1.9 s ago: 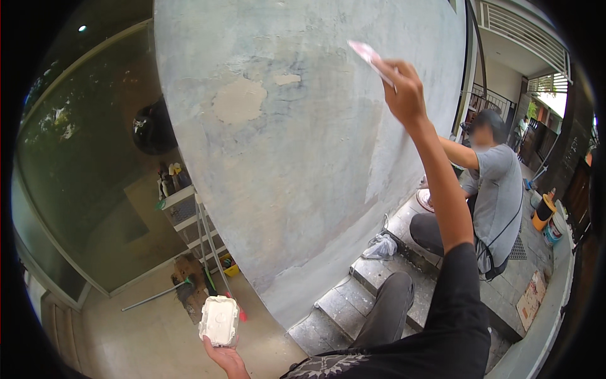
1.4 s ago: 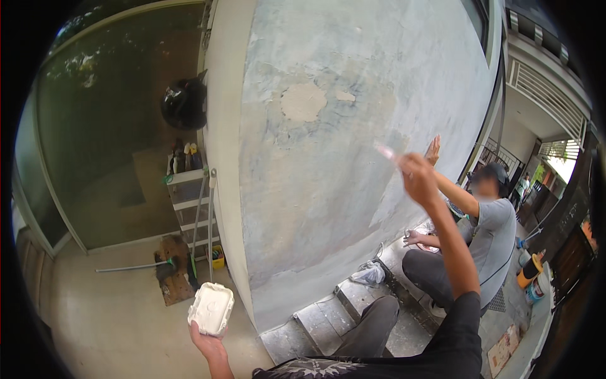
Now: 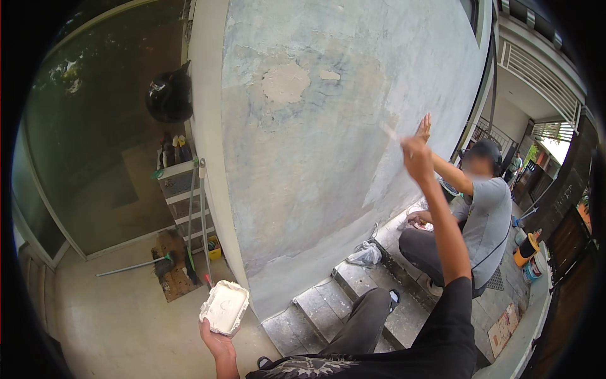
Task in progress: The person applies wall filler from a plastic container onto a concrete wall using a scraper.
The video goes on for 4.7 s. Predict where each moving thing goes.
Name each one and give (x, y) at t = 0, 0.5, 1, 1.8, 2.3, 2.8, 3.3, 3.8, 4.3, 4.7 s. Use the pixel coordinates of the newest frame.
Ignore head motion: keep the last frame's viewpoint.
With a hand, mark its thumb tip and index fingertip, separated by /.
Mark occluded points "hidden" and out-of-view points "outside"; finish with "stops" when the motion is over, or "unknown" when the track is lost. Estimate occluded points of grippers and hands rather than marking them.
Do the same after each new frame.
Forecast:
red scraper: (391, 133) (375, 166) (397, 63) outside (264, 31) (290, 85) (246, 70) (232, 8) (293, 68) (289, 74)
right hand: (406, 147)/(401, 142) (389, 174)/(386, 171) (410, 65)/(410, 71) outside (267, 17)/(279, 14) (302, 77)/(305, 72) (258, 67)/(250, 59) (239, 10)/(233, 2) (325, 60)/(315, 66) (305, 69)/(307, 76)

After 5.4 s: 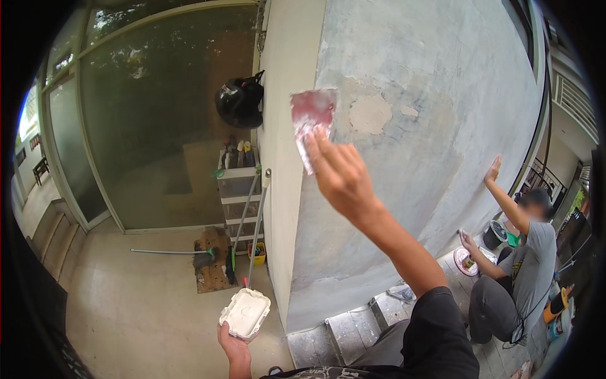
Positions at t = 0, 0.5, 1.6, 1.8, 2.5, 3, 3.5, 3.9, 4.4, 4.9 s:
white plastic filler container: (245, 314) (248, 312) (246, 312) (248, 310) (246, 310) (248, 311) (249, 312) (268, 308) (299, 318) (301, 311)
red scraper: (313, 123) (351, 92) (326, 219) (347, 142) (346, 138) (357, 95) (370, 200) (372, 258) (355, 296) (343, 304)
right hand: (324, 155)/(309, 133) (354, 125)/(343, 100) (344, 227)/(335, 221) (354, 131)/(351, 123) (357, 122)/(349, 115) (377, 92)/(369, 75) outside (394, 264)/(394, 257) (366, 304)/(367, 301) (353, 310)/(354, 310)

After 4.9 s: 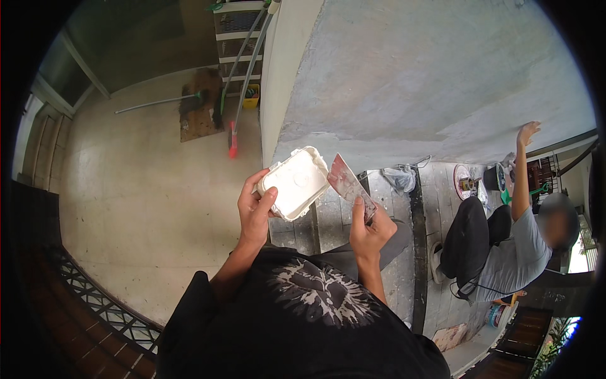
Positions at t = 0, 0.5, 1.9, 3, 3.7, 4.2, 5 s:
white plastic filler container: (294, 183) (310, 194) (304, 182) (303, 181) (299, 181) (297, 181) (294, 179)
red scraper: (350, 187) (353, 182) (364, 174) (337, 195) (335, 183) (334, 183) (360, 171)
left hand: (273, 188)/(267, 171) (287, 195)/(283, 177) (276, 184)/(276, 165) (272, 181)/(273, 163) (269, 183)/(269, 163) (271, 183)/(270, 164) (265, 181)/(264, 164)
right hand: (361, 199)/(362, 199) (363, 192)/(362, 190) (388, 190)/(380, 189) (344, 209)/(348, 201) (350, 195)/(352, 192) (351, 195)/(351, 194) (383, 182)/(376, 184)

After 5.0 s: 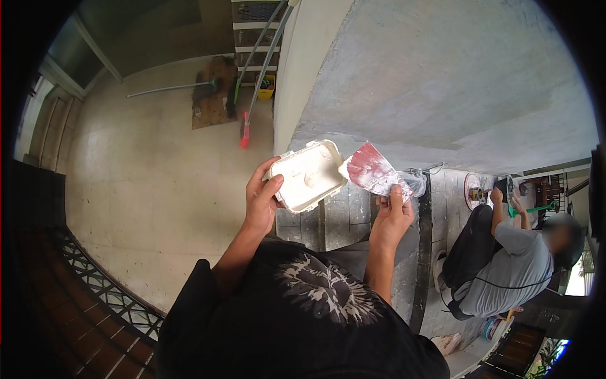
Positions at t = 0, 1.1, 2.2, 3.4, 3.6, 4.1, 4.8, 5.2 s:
white plastic filler container: (308, 176) (309, 177) (317, 181) (284, 172) (277, 176) (272, 176) (279, 179) (280, 181)
left hand: (278, 176)/(278, 158) (278, 176)/(281, 159) (285, 178)/(289, 159) (252, 176)/(260, 155) (244, 182)/(252, 159) (241, 184)/(248, 163) (246, 185)/(253, 164) (248, 186)/(256, 165)

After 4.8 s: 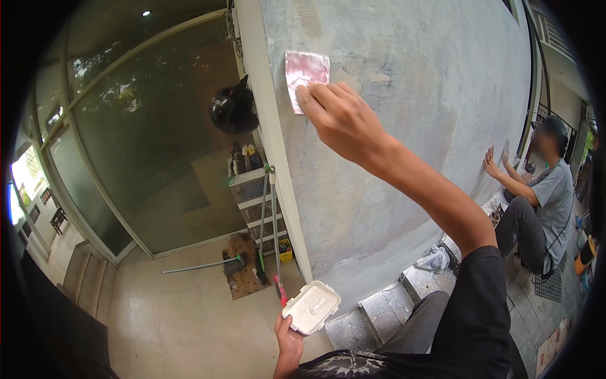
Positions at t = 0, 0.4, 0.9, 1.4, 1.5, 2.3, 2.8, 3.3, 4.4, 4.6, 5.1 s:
red scraper: (307, 79) (299, 40) (316, 54) (299, 90) (304, 39) (295, 40) (319, 9) (312, 101) (311, 152) (331, 202) (354, 276)
left hand: (289, 317)/(290, 303) (291, 317)/(292, 303) (290, 317)/(290, 304) (292, 318)/(292, 306) (292, 317)/(292, 306) (291, 318)/(291, 306) (292, 316)/(291, 304) (290, 318)/(288, 306) (293, 319)/(293, 307) (293, 319)/(291, 309) (299, 308)/(296, 295)
right hand: (316, 103)/(303, 93) (321, 62)/(309, 47) (337, 77)/(325, 70) (319, 101)/(309, 99) (324, 50)/(312, 47) (312, 62)/(293, 56) (328, 21)/(315, 12) (342, 104)/(322, 99) (338, 177)/(318, 166) (349, 216)/(337, 207) (370, 278)/(369, 275)

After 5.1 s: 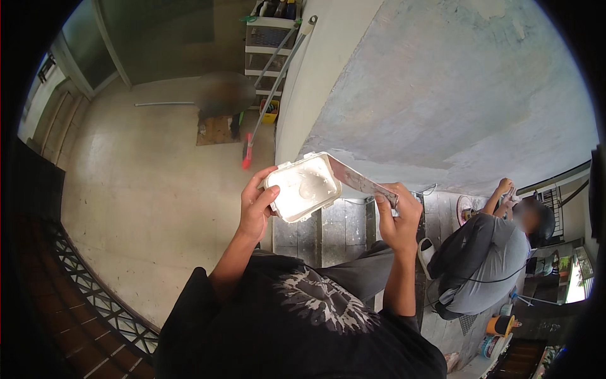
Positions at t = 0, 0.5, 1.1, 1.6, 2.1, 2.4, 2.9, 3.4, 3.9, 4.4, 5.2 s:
white plastic filler container: (303, 188) (312, 190) (327, 196) (324, 184) (330, 189) (329, 185) (327, 180) (328, 181) (323, 179) (321, 179) (327, 185)
red scraper: (361, 181) (363, 196) (364, 187) (364, 187) (367, 174) (364, 173) (358, 187) (346, 186) (371, 185) (376, 180) (379, 177)
left hand: (275, 188)/(276, 168) (294, 193)/(289, 176) (305, 195)/(303, 179) (302, 184)/(300, 171) (305, 185)/(304, 173) (300, 181)/(303, 168) (294, 178)/(298, 164) (294, 176)/(298, 161) (298, 177)/(297, 160) (295, 177)/(295, 164) (301, 182)/(301, 169)
right hand: (377, 195)/(378, 191) (371, 214)/(373, 209) (371, 203)/(372, 199) (371, 205)/(373, 197) (377, 193)/(378, 187) (374, 190)/(374, 183) (362, 201)/(362, 193) (361, 206)/(360, 193) (379, 203)/(382, 199) (394, 197)/(388, 196) (393, 195)/(385, 199)

